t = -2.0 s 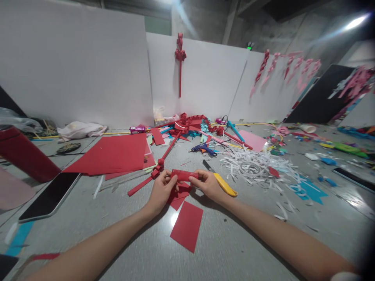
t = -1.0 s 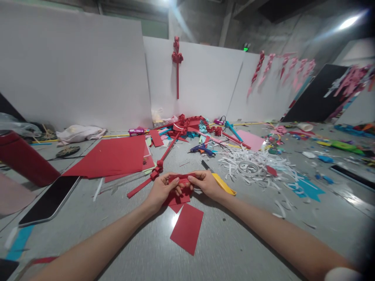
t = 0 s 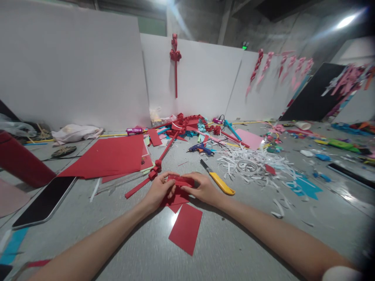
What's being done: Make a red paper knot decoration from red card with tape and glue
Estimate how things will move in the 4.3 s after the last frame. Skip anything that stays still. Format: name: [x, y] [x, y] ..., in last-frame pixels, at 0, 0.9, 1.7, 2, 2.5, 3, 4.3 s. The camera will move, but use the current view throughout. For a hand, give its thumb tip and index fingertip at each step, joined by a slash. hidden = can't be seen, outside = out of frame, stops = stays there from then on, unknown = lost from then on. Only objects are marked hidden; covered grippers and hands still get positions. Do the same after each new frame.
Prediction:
left hand: [179, 178]/[179, 177] [184, 184]/[181, 182] [186, 186]/[183, 184] [186, 185]/[183, 185] [183, 183]/[181, 183] stops
right hand: [182, 189]/[180, 178] [185, 183]/[184, 185] [186, 180]/[186, 184] [186, 181]/[186, 184] [185, 184]/[184, 181] [186, 183]/[184, 180] [187, 181]/[185, 185]

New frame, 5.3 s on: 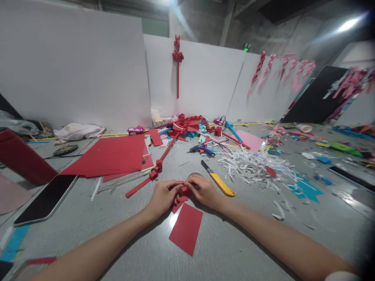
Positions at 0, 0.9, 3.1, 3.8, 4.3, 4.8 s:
folded red card strip: [183, 186] [183, 184] [186, 170] [181, 178] [182, 175] [185, 173]
red paper knot with long stem: [160, 162] [160, 162] hidden [174, 164] [176, 164] [180, 162]
right hand: [187, 185]/[185, 187] [187, 187]/[183, 187] [192, 172]/[191, 182] [189, 178]/[185, 180] [190, 177]/[186, 173] [193, 177]/[186, 172]

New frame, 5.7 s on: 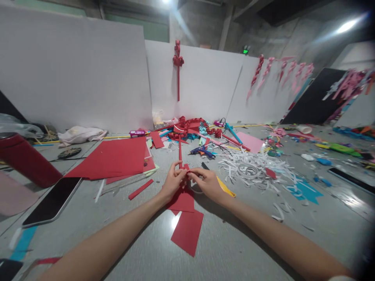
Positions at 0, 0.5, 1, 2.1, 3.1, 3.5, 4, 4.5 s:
red paper knot with long stem: [181, 165] [174, 159] stops
blue hot glue gun: [202, 151] [202, 151] [200, 149] [211, 165] stops
right hand: [191, 174]/[187, 175] [203, 146]/[203, 148] [202, 154]/[204, 150] [210, 171]/[214, 174] [211, 173]/[214, 176] stops

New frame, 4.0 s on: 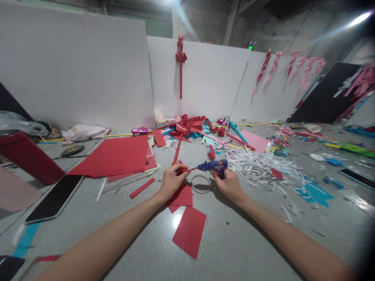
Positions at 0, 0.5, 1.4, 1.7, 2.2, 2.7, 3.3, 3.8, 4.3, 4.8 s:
left hand: [189, 172]/[188, 170] [189, 171]/[188, 169] [188, 170]/[188, 170] [188, 168]/[187, 168] [188, 169]/[188, 169] [189, 169]/[185, 158] [188, 169]/[188, 169] stops
right hand: [215, 173]/[218, 177] [215, 173]/[218, 177] [215, 169]/[218, 173] [212, 165]/[216, 163] [189, 169]/[188, 168] [192, 167]/[191, 168] stops

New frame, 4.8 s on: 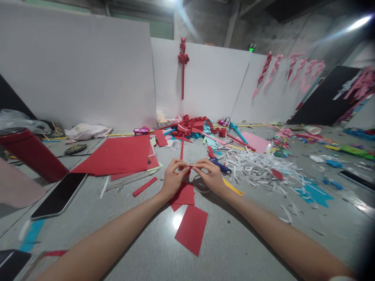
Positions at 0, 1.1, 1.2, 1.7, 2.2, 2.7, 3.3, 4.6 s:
right hand: [195, 168]/[192, 168] [193, 177]/[189, 176] [193, 176]/[189, 175] [194, 171]/[193, 172] [195, 168]/[193, 171] [194, 170]/[193, 173] [200, 170]/[194, 167] [192, 180]/[188, 178]

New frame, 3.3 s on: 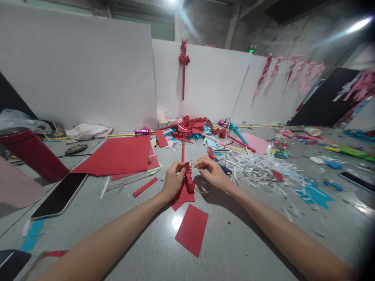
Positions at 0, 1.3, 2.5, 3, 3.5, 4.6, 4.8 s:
blue hot glue gun: [223, 168] [223, 168] [223, 168] [223, 168] [223, 168] [223, 168] [207, 165]
left hand: [187, 167]/[188, 167] [187, 168]/[186, 164] [191, 170]/[187, 155] [192, 170]/[188, 158] [192, 170]/[185, 167] stops
right hand: [201, 171]/[195, 168] [193, 181]/[188, 179] [197, 176]/[194, 175] [197, 173]/[195, 173] [194, 169]/[194, 173] [194, 167]/[194, 169] [204, 162]/[205, 161]

